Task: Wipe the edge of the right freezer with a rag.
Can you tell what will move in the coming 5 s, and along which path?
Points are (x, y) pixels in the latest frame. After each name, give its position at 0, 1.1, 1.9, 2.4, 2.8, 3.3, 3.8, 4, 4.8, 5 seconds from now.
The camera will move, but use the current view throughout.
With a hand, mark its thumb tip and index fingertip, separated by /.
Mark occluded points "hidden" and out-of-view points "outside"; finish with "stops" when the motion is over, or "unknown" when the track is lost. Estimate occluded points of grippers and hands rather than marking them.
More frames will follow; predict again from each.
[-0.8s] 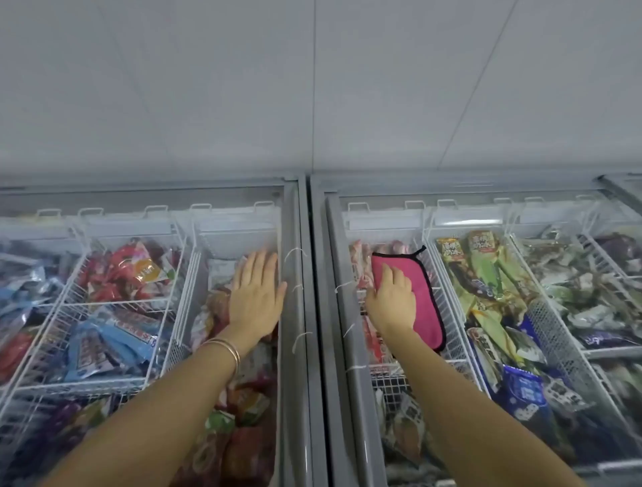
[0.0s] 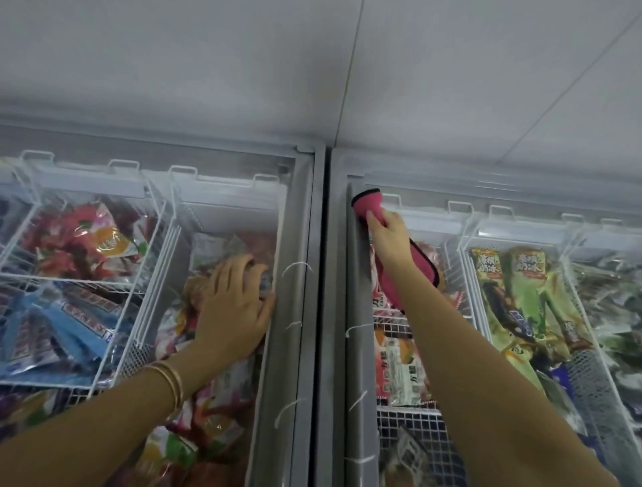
pink rag with black trim: (393, 251) outside (375, 264) (375, 275) (387, 440) (384, 368) (370, 237) (377, 270) outside outside
left hand: (269, 291)/(258, 273) (270, 301)/(256, 281) (268, 291)/(259, 271) (269, 293)/(260, 272) (269, 297)/(259, 277) (270, 293)/(259, 273) (268, 293)/(261, 270) (269, 293)/(260, 270) (304, 380)/(290, 342) (352, 455)/(353, 436)
right hand: (368, 216)/(362, 225) (348, 486)/(355, 436) (356, 225)/(362, 213) (358, 234)/(366, 220) (353, 405)/(364, 382) (356, 321)/(366, 308) (356, 203)/(361, 194) (358, 229)/(366, 216) (351, 442)/(352, 446) (315, 474)/(327, 442)

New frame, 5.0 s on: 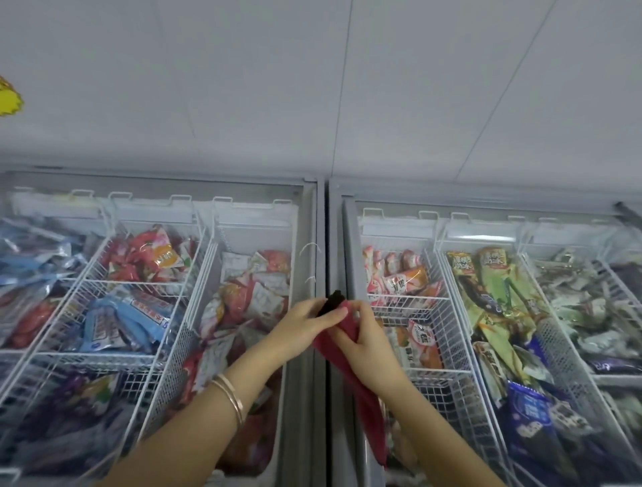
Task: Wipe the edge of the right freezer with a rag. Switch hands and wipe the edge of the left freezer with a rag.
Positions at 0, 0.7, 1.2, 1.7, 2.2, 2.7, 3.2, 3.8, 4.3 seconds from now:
pink rag with black trim: (351, 362) (311, 345) (331, 342) (325, 269) (326, 222) (327, 277) (327, 344) (324, 239) (325, 229)
left hand: (349, 309)/(350, 304) (281, 312)/(263, 294) (331, 321)/(304, 313) (328, 249)/(304, 233) (316, 196)/(307, 199) (314, 250)/(311, 256) (324, 317)/(307, 322) (318, 215)/(310, 224) (317, 210)/(311, 219)
right hand: (329, 323)/(335, 311) (315, 332)/(317, 325) (383, 311)/(383, 303) (364, 255)/(368, 242) stops

